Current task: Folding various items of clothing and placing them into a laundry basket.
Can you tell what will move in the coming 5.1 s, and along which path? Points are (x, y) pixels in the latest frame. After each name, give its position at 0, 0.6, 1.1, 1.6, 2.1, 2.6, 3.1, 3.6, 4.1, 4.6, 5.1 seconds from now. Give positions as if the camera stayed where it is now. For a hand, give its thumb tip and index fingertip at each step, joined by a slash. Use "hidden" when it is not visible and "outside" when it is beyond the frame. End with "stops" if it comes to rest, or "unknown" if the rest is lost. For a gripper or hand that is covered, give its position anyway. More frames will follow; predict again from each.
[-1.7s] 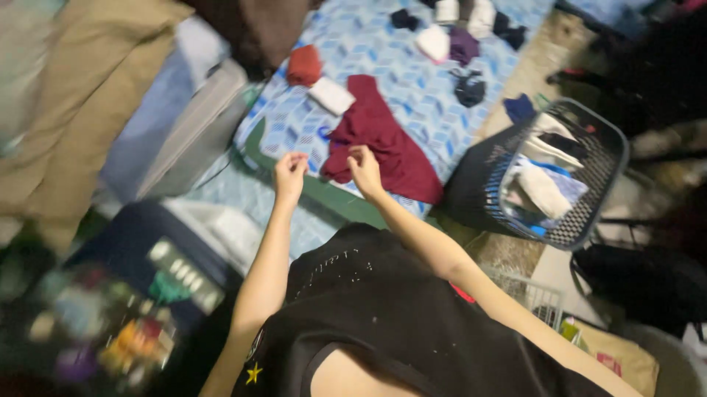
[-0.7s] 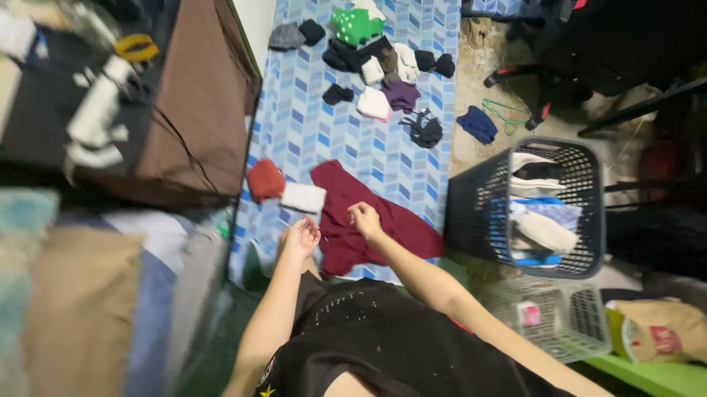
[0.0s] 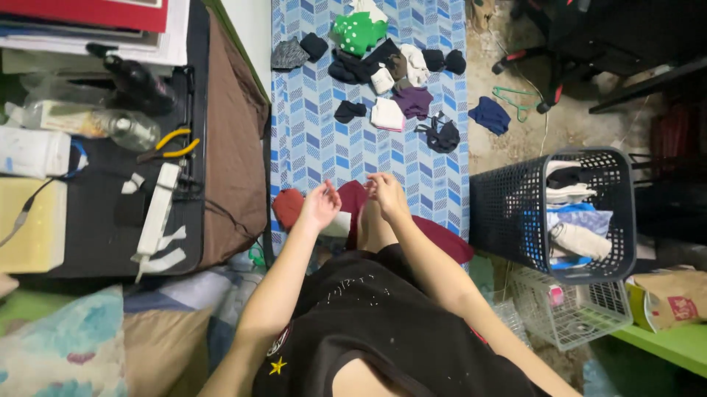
bundle of dark socks: (359, 64) (359, 64) (359, 64) (359, 64) (376, 68) (362, 65) (380, 48) (412, 44) (400, 41) (363, 27) (322, 11)
left hand: (325, 184)/(328, 182) (344, 83)/(344, 83) (355, 41)/(355, 44) (356, 76)/(354, 85) (370, 68)/(364, 77) (363, 69)/(352, 63) (364, 36)/(379, 47) (373, 120)/(376, 112) (376, 84)/(377, 86) (349, 28)/(351, 27) (300, 45)/(289, 57)
right hand: (374, 176)/(367, 177) (406, 91)/(401, 95) (415, 46)/(409, 50) (375, 78)/(374, 84) (381, 64)/(374, 76) (371, 73)/(379, 65) (370, 60)/(388, 49) (404, 47)/(414, 42) (400, 42)/(403, 41) (372, 21)/(362, 27) (331, 5)/(324, 11)

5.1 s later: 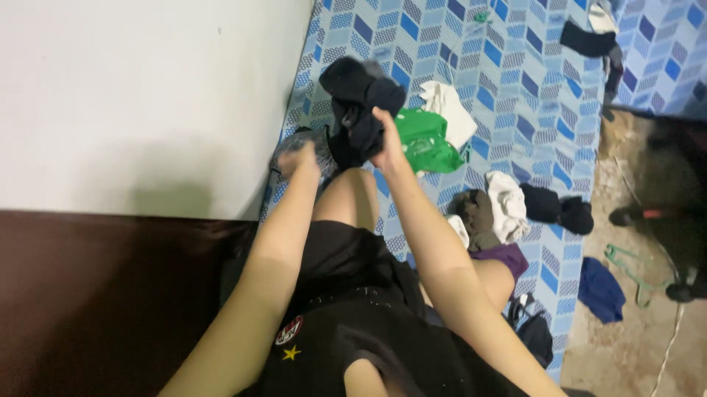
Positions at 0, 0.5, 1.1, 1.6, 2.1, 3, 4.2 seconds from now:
bundle of dark socks: (360, 108) (347, 142) (389, 112) (592, 198) outside outside outside
grey marled garment: (298, 149) (296, 143) (329, 92) (536, 125) (687, 321) outside outside
left hand: (312, 143)/(292, 155) (322, 159)/(314, 157) (349, 118)/(355, 122) (527, 161)/(531, 161) (652, 346)/(655, 356) outside outside
right hand: (377, 109)/(362, 113) (335, 155)/(370, 134) (381, 130)/(383, 126) (561, 214)/(559, 202) outside outside outside

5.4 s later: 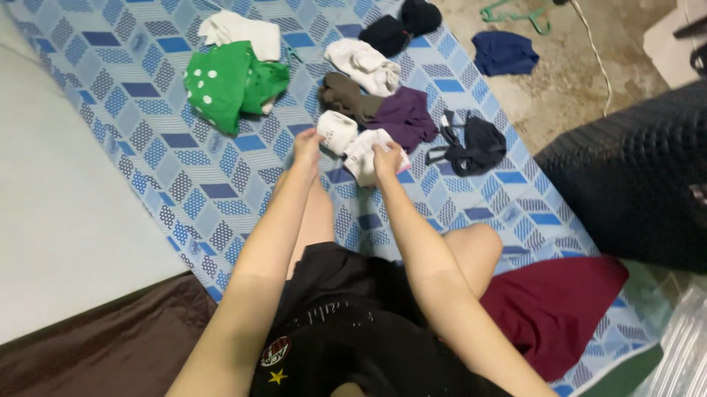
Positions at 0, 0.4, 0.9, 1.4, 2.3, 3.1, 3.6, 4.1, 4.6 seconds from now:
rolled white socks with lettering: (337, 131) (328, 137) (307, 128) (342, 97) (349, 142) outside outside outside outside
folded white cloth with pink edge: (373, 156) (369, 169) (359, 154) (392, 126) (418, 152) outside outside outside outside
brown and purple garments: (381, 110) (381, 110) (381, 110) (366, 133) (381, 156) outside outside hidden hidden
left hand: (324, 136)/(315, 128) (336, 132)/(322, 133) (305, 126)/(308, 131) (346, 97)/(329, 92) (341, 150)/(348, 138) outside outside outside outside
right hand: (374, 145)/(391, 142) (367, 157)/(389, 173) (366, 138)/(361, 131) (387, 115)/(397, 127) (427, 160)/(424, 154) outside outside outside outside

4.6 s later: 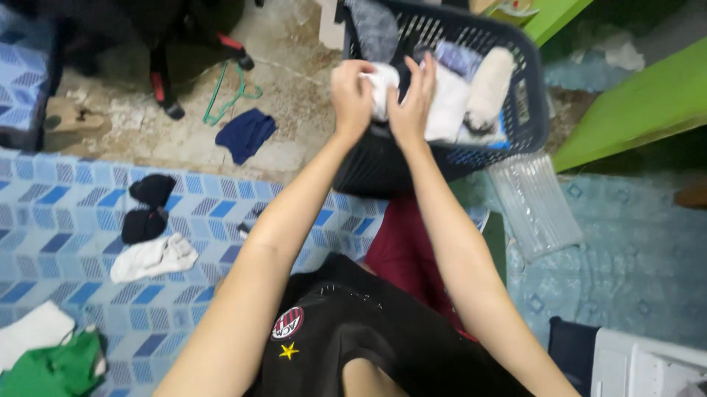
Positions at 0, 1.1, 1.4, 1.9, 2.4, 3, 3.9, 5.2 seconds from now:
rolled white socks with lettering: (379, 90) hidden hidden hidden hidden hidden hidden (399, 44)
white socks bunch: (154, 258) (154, 258) (188, 223) (164, 240) (161, 210) (213, 289) (287, 192) (551, 64)
black rolled socks: (148, 208) (148, 208) (148, 208) (148, 208) (158, 180) (217, 259) (275, 229) hidden
left hand: (364, 79)/(368, 70) (177, 279)/(168, 276) (152, 261)/(143, 264) (140, 246)/(132, 239) (150, 213)/(136, 229) (209, 294)/(215, 290) (286, 215)/(286, 198) (555, 67)/(517, 35)
right hand: (390, 89)/(409, 59) (198, 254)/(208, 249) (190, 217)/(212, 204) (141, 240)/(149, 232) (139, 208)/(143, 181) (202, 289)/(206, 262) (297, 218)/(326, 188) (552, 84)/(553, 103)

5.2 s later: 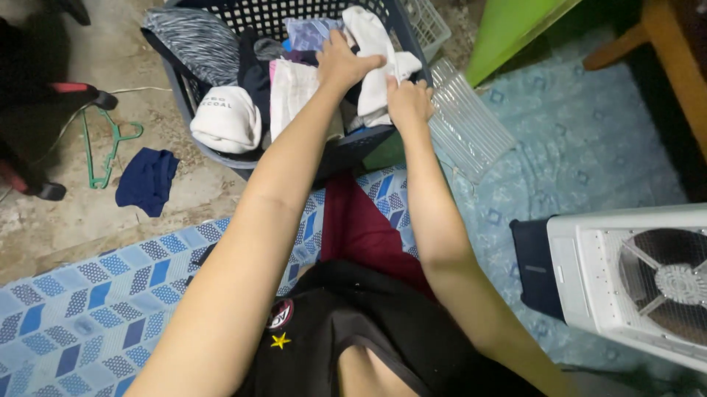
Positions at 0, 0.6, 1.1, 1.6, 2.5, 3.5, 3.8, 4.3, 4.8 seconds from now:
white socks bunch: (378, 64) (378, 67) (367, 54) (360, 35) stops
black strappy bra: (210, 274) (210, 274) (210, 274) (210, 274) (140, 312) outside outside outside outside
left hand: (384, 64)/(339, 38) (366, 39)/(364, 31) (345, 39)/(348, 32) unknown
right hand: (389, 79)/(401, 90) (374, 46)/(383, 36) (359, 45)/(376, 29) (146, 128)/(149, 118) (160, 305)/(165, 305) outside outside outside outside

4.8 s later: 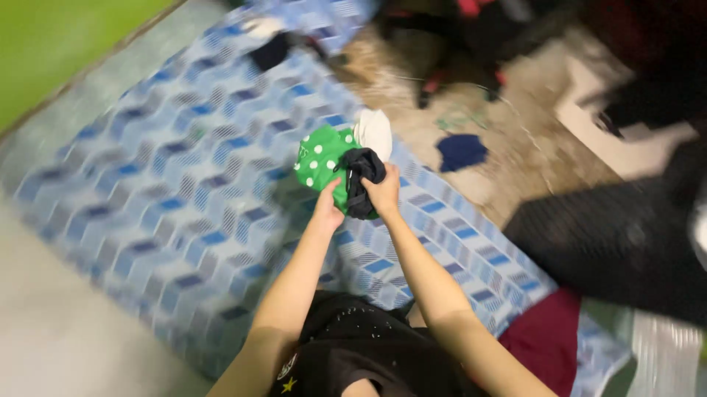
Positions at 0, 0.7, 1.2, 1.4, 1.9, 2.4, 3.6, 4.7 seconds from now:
black strappy bra: (363, 182) outside outside outside outside outside hidden hidden
green polka-dot garment with white cloth: (329, 160) outside outside outside outside outside stops
navy blue underwear: (462, 152) (462, 152) (462, 152) (462, 152) (462, 152) (462, 152) (423, 140) (469, 169)
left hand: (341, 179)/(345, 177) outside outside/(704, 207) outside/(698, 201) outside (692, 135)/outside (421, 144)/(411, 142) (461, 160)/(449, 148)
right hand: (363, 180)/(376, 171) outside outside outside outside unknown

